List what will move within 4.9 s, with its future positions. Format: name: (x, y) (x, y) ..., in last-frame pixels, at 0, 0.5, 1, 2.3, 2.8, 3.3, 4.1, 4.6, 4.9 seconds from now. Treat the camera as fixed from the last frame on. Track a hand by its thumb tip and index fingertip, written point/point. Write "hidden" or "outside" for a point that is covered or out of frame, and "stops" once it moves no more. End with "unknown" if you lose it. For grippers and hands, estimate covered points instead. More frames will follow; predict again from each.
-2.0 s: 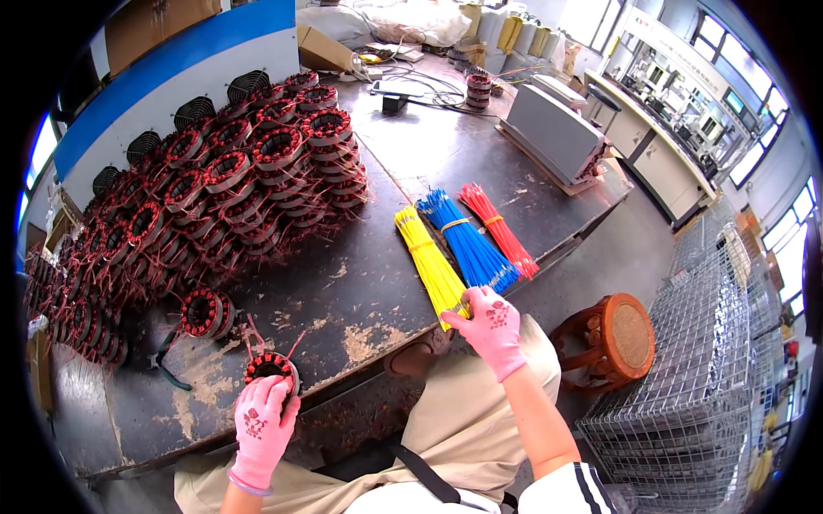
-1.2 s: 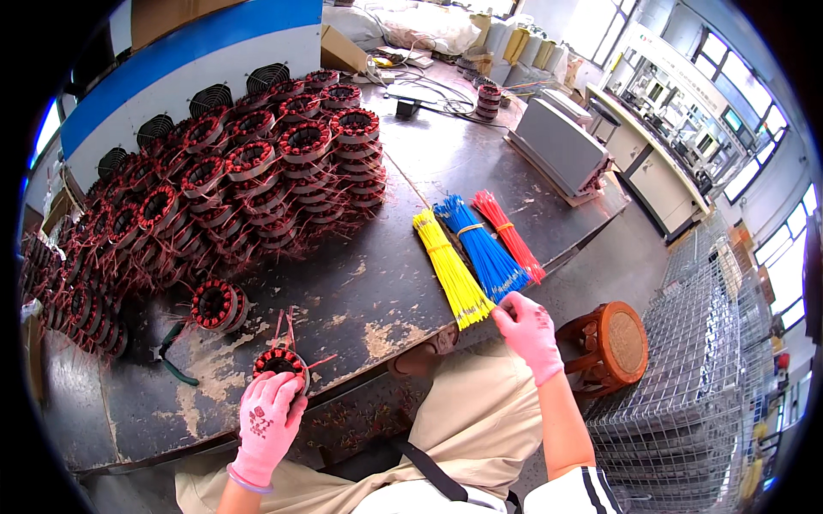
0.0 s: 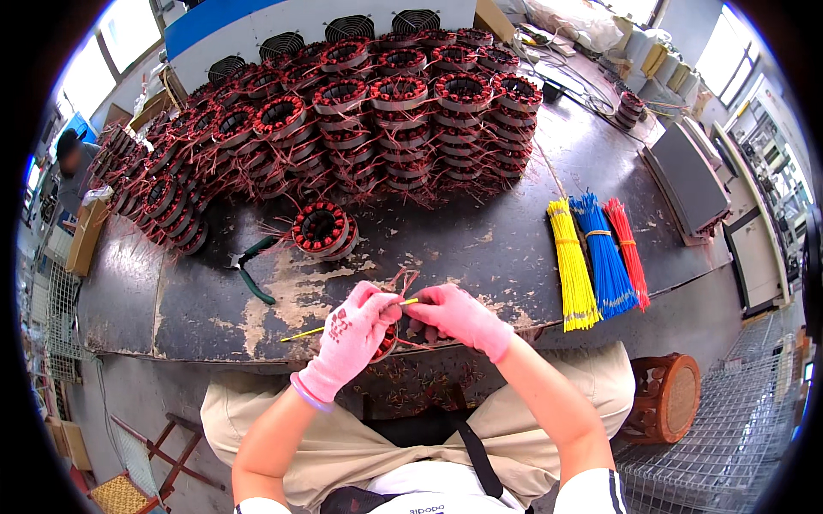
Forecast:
left hand: (385, 313)/(396, 299) (393, 308)/(395, 291) (397, 316)/(399, 304) (411, 327)/(414, 319) (417, 331)/(417, 322) stops
right hand: (410, 311)/(412, 318) (402, 316)/(398, 317) (429, 319)/(428, 309) (427, 330)/(426, 334) (431, 322)/(432, 316) (434, 320)/(428, 334) (437, 337)/(431, 308) (472, 364)/(490, 364) (437, 337)/(435, 324)

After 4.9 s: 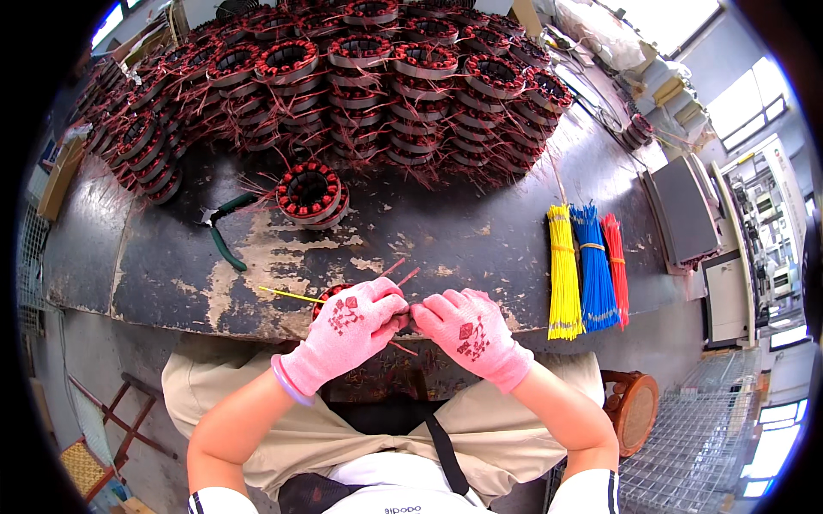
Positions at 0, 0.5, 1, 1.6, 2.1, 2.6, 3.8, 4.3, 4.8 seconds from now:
red-wound motor stator: (342, 314) (340, 313) (340, 315) (344, 314) (352, 325) (350, 326) (362, 319) stops
yellow lead wire: (334, 305) (329, 303) (330, 304) (333, 302) (323, 310) (340, 310) (351, 317) stops
blue lead wire: hidden hidden hidden hidden hidden hidden (621, 346) (377, 335) (355, 321)
left hand: (397, 322)/(398, 314) (396, 324)/(400, 315) (397, 324)/(399, 314) (400, 323)/(399, 314) (359, 299)/(372, 283) (366, 298)/(370, 282) (400, 321)/(406, 283) (411, 346)/(443, 325) (393, 333)/(407, 303)
right hand: (421, 328)/(421, 314) (418, 323)/(427, 309) (423, 333)/(426, 318) (420, 328)/(411, 309) (415, 328)/(396, 310) (603, 317)/(610, 331) (609, 364)/(618, 372) (581, 238)/(592, 222) (571, 242)/(578, 221)

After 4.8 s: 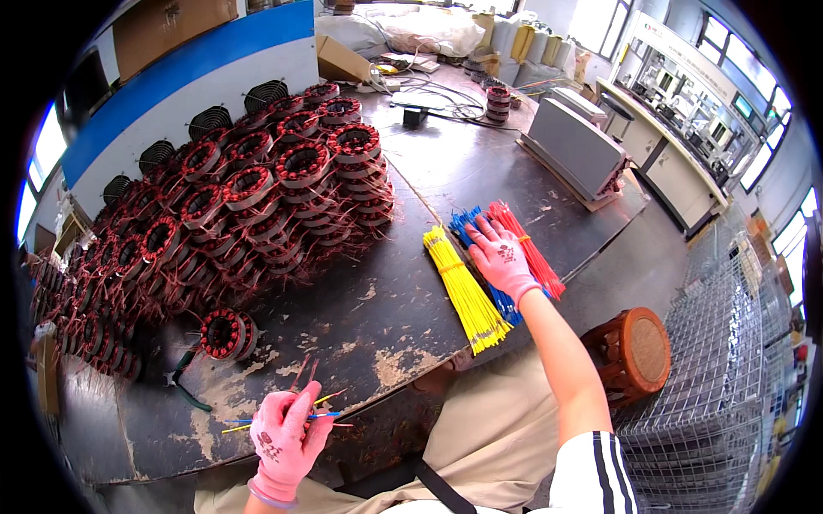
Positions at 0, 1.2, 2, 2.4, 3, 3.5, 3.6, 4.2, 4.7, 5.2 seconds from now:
left hand: (319, 416)/(314, 390) (313, 396)/(307, 385) (328, 402)/(321, 393) (329, 404)/(325, 394) (329, 405)/(324, 396) (327, 406)/(325, 398) (327, 405)/(326, 398) (331, 407)/(327, 400) (331, 409)/(328, 401) (325, 412)/(324, 405)
right hand: (469, 251)/(468, 228) (337, 388)/(334, 381) (330, 381)/(326, 376) (351, 397)/(326, 374) (346, 396)/(332, 384) (344, 397)/(334, 379) (344, 397)/(337, 384) (342, 392)/(347, 388) (346, 397)/(351, 402) (366, 365)/(383, 369)

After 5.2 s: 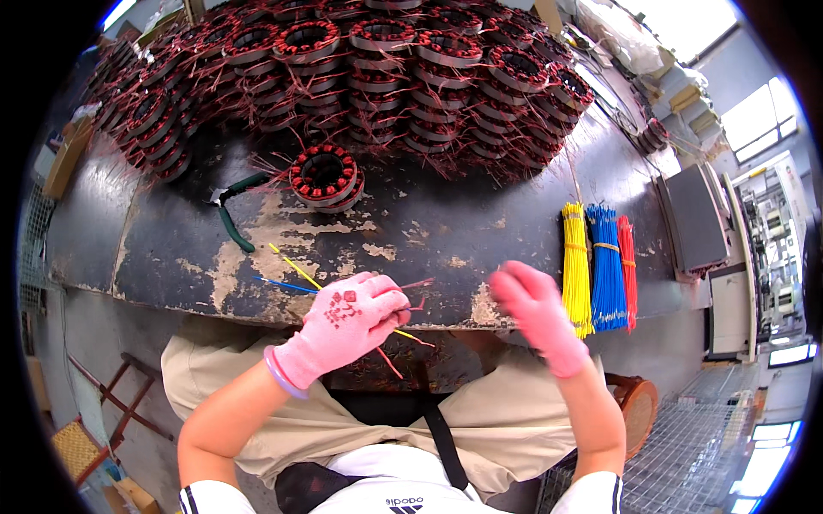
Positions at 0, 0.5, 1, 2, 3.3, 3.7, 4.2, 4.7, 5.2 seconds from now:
yellow lead wire: (337, 301) (336, 298) (335, 298) (336, 296) (330, 290) (365, 302) (335, 295) (340, 295) (343, 296)
blue lead wire: (332, 296) (331, 292) (329, 295) (323, 298) (327, 294) (349, 331) (328, 304) stops
red lead wire: hidden hidden hidden hidden (642, 299) (389, 309) (332, 296) (334, 298) (326, 298)
left hand: (393, 317)/(398, 310) (396, 315)/(400, 307) (396, 317)/(400, 308) (360, 290)/(375, 272) (360, 289)/(372, 266) (454, 321)/(486, 308) (368, 275)/(374, 251) (383, 289)/(388, 277) (395, 301)/(396, 287)
right hand: (470, 292)/(477, 303) (419, 309)/(422, 294) (421, 318)/(425, 308) (421, 314)/(394, 298) (646, 341)/(646, 346) (516, 348)/(526, 325) (385, 281)/(387, 286) (420, 297)/(419, 287) (422, 290)/(417, 281)

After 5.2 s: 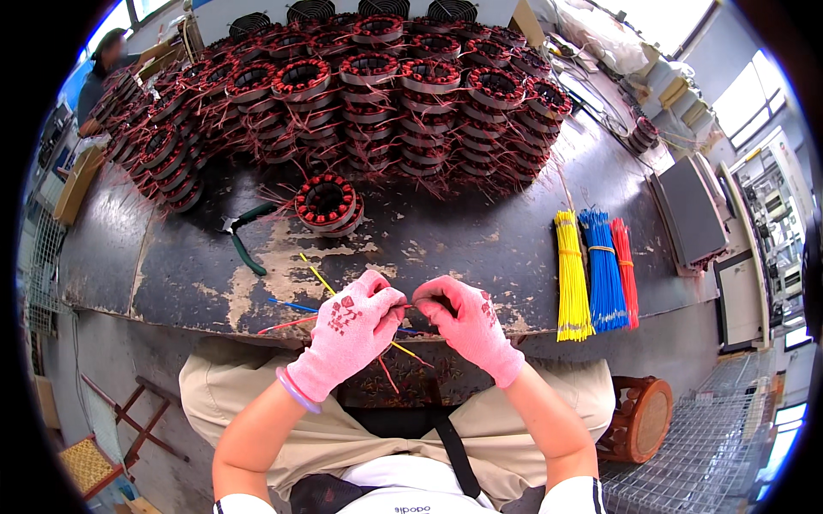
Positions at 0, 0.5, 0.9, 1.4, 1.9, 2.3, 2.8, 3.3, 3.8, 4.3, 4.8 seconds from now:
yellow lead wire: (350, 311) (354, 315) (360, 312) (363, 311) (362, 313) (363, 310) (364, 313) (371, 319) (355, 314) stops
left hand: (399, 315)/(400, 302) (408, 324)/(407, 312) (410, 321)/(412, 313) (413, 324)/(413, 313) (411, 323)/(413, 316) (411, 323)/(414, 314) (412, 325)/(416, 317) (418, 336)/(420, 325) (399, 325)/(404, 318) (402, 327)/(406, 320) (406, 328)/(405, 320)
right hand: (424, 304)/(419, 295) (427, 316)/(428, 291) (426, 319)/(422, 329) (426, 313)/(428, 312) (436, 327)/(431, 321) (429, 320)/(428, 313) (438, 323)/(432, 325) (438, 328)/(444, 333) (433, 327)/(427, 304) (431, 332)/(431, 316) (428, 332)/(424, 311)

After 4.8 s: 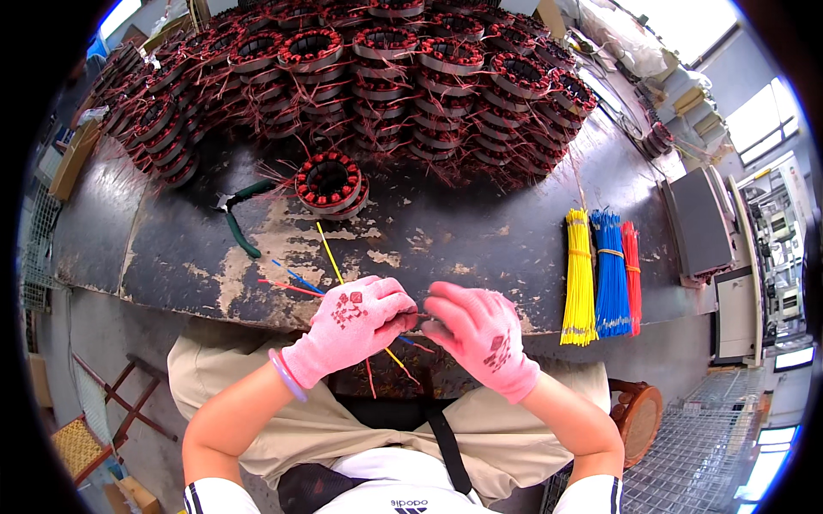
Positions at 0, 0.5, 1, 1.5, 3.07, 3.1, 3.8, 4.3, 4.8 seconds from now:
red-wound motor stator: hidden (369, 327) (361, 318) (334, 316) (345, 289) (345, 290) (340, 287) stops
yellow lead wire: (352, 305) (352, 304) (344, 301) (300, 291) (333, 272) (332, 272) (326, 281) (325, 281) (319, 281)
blue lead wire: (338, 303) (333, 302) (331, 308) (295, 317) (332, 279) (331, 279) (325, 282) (323, 283) (317, 285)
red lead wire: (334, 298) (326, 296) (328, 309) (295, 341) (332, 282) (331, 282) (320, 286) stops
green-handled wire cutters: (239, 212) (239, 212) (239, 212) (262, 212) (443, 316) (443, 316) (459, 324) (437, 315) (438, 310)
left hand: (407, 322)/(406, 313) (388, 321)/(395, 300) (371, 354)/(375, 281) (354, 344)/(330, 283) (345, 332)/(362, 257) (346, 332)/(362, 257) (344, 327)/(346, 247) (340, 325)/(346, 249) (345, 322)/(331, 246)
right hand: (430, 327)/(427, 305) (431, 320)/(407, 301) (410, 291)/(403, 259) (250, 245)/(273, 182) (436, 311)/(417, 327) (436, 310)/(418, 327) (456, 316)/(435, 332) (434, 309)/(422, 329) (437, 303)/(421, 319)

